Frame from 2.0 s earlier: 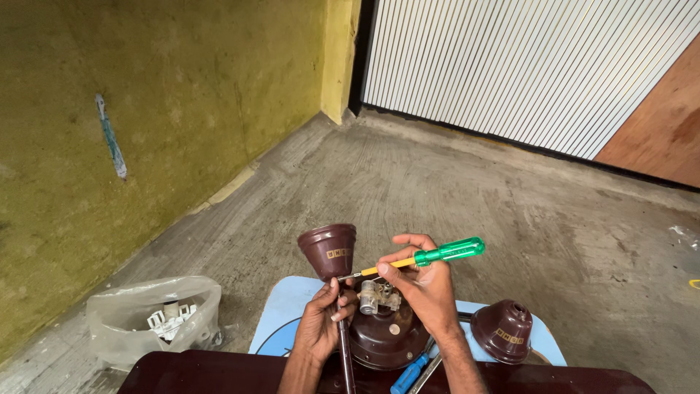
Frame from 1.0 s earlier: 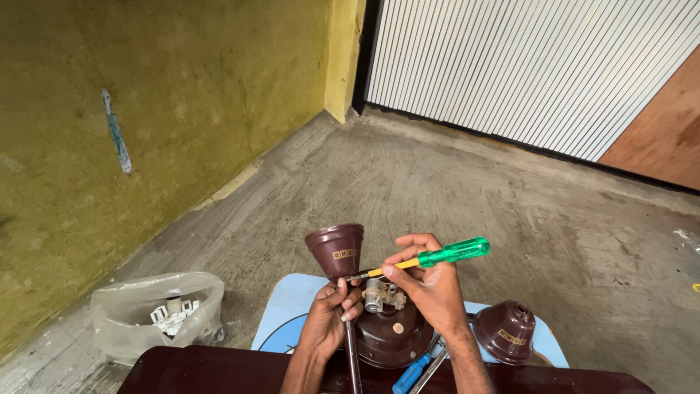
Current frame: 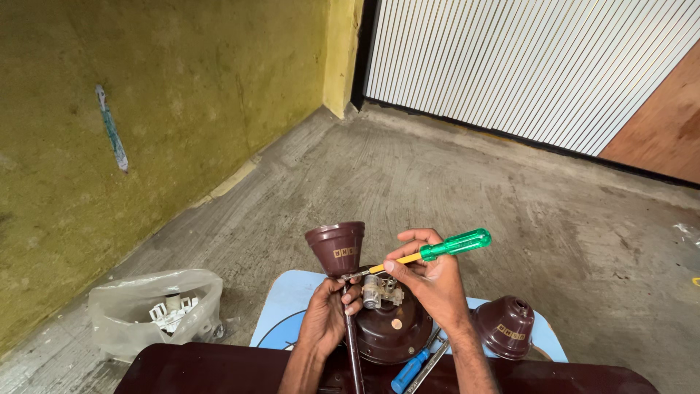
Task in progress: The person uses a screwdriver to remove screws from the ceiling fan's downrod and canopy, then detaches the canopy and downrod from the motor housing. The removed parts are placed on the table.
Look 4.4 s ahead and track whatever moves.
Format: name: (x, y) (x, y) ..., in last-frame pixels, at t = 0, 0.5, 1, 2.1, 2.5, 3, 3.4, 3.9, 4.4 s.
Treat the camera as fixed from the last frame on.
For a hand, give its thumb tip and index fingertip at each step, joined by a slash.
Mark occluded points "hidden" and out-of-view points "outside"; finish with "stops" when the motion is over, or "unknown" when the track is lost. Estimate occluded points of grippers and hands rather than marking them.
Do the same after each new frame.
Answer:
green-handled screwdriver with yellow shaft: (423, 254) (421, 254) (425, 253) (408, 247) (416, 244) (411, 240) (410, 234) (412, 236) (415, 243)
right hand: (388, 264)/(402, 238) (387, 265)/(399, 239) (391, 264)/(403, 239) (388, 264)/(386, 250) (383, 256)/(387, 247) (378, 257)/(381, 245) (384, 256)/(386, 237) (392, 252)/(389, 239) (398, 254)/(410, 214)

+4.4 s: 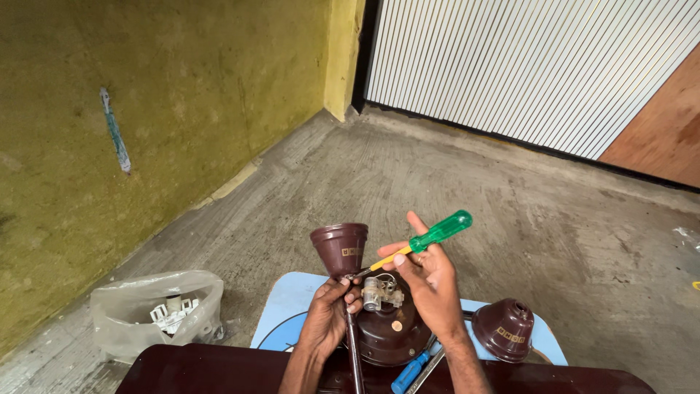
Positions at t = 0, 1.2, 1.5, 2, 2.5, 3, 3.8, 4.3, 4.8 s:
green-handled screwdriver with yellow shaft: (415, 245) (363, 269) (358, 277) (361, 275) (357, 278) (360, 278) (361, 279) (345, 326) (345, 324)
maroon fan canopy cup: (340, 248) (338, 242) (336, 241) (335, 241) (335, 241) (335, 240) (336, 241) (293, 238) (272, 261)
maroon fan downrod: (353, 337) (350, 328) (350, 326) (354, 325) (352, 324) (352, 323) (353, 324) (328, 301) (312, 303)
left hand: (346, 279)/(350, 276) (344, 275)/(348, 269) (341, 276)/(343, 270) (339, 279)/(344, 278) (338, 279)/(342, 282) (338, 279)/(339, 287) (341, 280)/(349, 275) (307, 267)/(316, 259) (238, 260)/(269, 240)
right hand: (398, 256)/(410, 217) (354, 277)/(364, 275) (353, 280)/(363, 273) (348, 276)/(361, 274) (350, 281)/(359, 276) (350, 280)/(361, 271) (353, 280)/(365, 282) (335, 342)/(344, 321) (338, 343)/(342, 326)

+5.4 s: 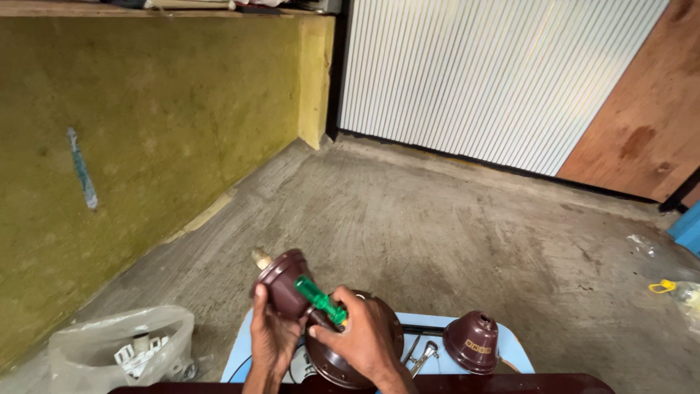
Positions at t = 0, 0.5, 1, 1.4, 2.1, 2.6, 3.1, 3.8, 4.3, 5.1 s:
green-handled screwdriver with yellow shaft: (331, 311) (343, 304) (348, 297) (347, 301) (348, 340) (330, 351) (431, 274) (489, 276) (505, 281) (519, 284)
maroon fan canopy cup: (283, 285) (300, 288) (306, 288) (304, 289) (287, 286) (301, 292) (341, 319) (366, 364) (267, 329) (277, 315)
maroon fan downrod: (314, 320) (329, 322) (332, 327) (331, 328) (315, 325) (311, 326) (351, 292) (432, 290) (463, 290) (476, 292)
left hand: (260, 285)/(284, 267) (274, 283)/(306, 271) (277, 286)/(314, 275) (275, 287)/(316, 279) (256, 283)/(299, 273) (275, 286)/(314, 287) (320, 322)/(336, 273) (364, 369)/(361, 313) (285, 342)/(241, 287) (285, 322)/(279, 279)
right hand: (311, 330)/(335, 310) (323, 308)/(336, 309) (332, 300)/(337, 308) (331, 306)/(331, 306) (328, 372)/(334, 348) (321, 381)/(326, 343) (392, 275)/(394, 279) (459, 250)/(471, 248) (472, 260)/(487, 244) (487, 261)/(499, 246)

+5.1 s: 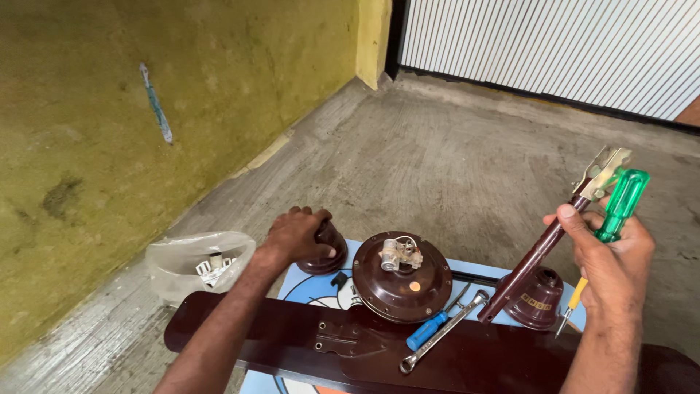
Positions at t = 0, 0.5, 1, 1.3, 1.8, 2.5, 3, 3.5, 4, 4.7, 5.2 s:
green-handled screwdriver with yellow shaft: (603, 239) (655, 249) outside outside (566, 228) (430, 249) (445, 242) (479, 237) (519, 225) (496, 223) (418, 244)
maroon fan canopy cup: (324, 247) (341, 220) (554, 258) (538, 283) (528, 294) stops
maroon fan downrod: (544, 243) (600, 247) (666, 274) (663, 269) (528, 270) (352, 320) (329, 243) (304, 267) (294, 263) stops
left hand: (331, 255)/(327, 214) (347, 226)/(332, 182) (566, 279)/(559, 224) (543, 305)/(548, 257) (414, 238)/(425, 227) (371, 285)/(371, 280) (339, 258)/(329, 247) (337, 271)/(329, 256) (392, 258)/(392, 227) (384, 272)/(375, 249) (389, 276)/(385, 247)
right hand: (563, 208)/(582, 193) (616, 216)/(638, 206) (674, 250)/outside (667, 247)/outside (519, 229)/(527, 212) (404, 255)/(404, 248) (421, 241)/(426, 237) (451, 234)/(454, 234) (532, 195)/(523, 187) (487, 216)/(503, 197) (414, 235)/(443, 180)

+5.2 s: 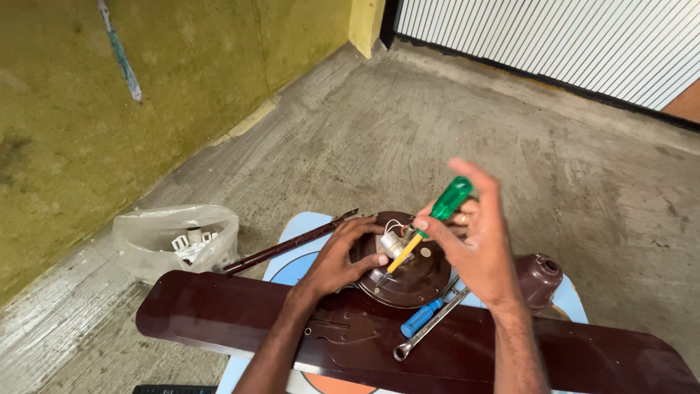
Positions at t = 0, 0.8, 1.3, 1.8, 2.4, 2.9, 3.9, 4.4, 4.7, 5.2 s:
green-handled screwdriver with yellow shaft: (425, 230) (408, 243) (398, 254) (398, 254) (406, 250) (422, 262) (416, 259) (420, 268) (413, 263) (409, 258)
left hand: (385, 260)/(382, 229) (376, 309)/(376, 290) (379, 308)/(381, 289) (378, 304)/(380, 289) (383, 304)/(379, 290) (384, 309)/(377, 293) (384, 304)/(373, 292) (386, 306)/(373, 292) (388, 308)/(375, 292) (390, 306)/(369, 296)
right hand: (422, 220)/(456, 163) (394, 240)/(421, 187) (382, 260)/(402, 209) (384, 254)/(407, 213) (447, 224)/(420, 254) (460, 200)/(442, 249) (463, 214)/(432, 230) (474, 228)/(434, 247) (463, 219)/(435, 230) (454, 215)/(431, 220)

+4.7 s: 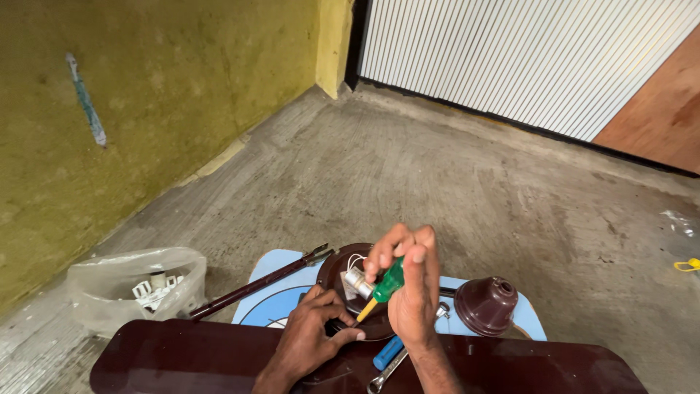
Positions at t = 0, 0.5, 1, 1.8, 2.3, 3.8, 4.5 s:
green-handled screwdriver with yellow shaft: (381, 293) (377, 288) (371, 287) (368, 284) (369, 283) (379, 281) (378, 275)
right hand: (422, 249)/(400, 260) (414, 245)/(395, 251) (389, 260)/(379, 251) (380, 260)/(372, 244) (378, 262)/(373, 241) (392, 256)/(398, 237) (387, 253)/(395, 229)

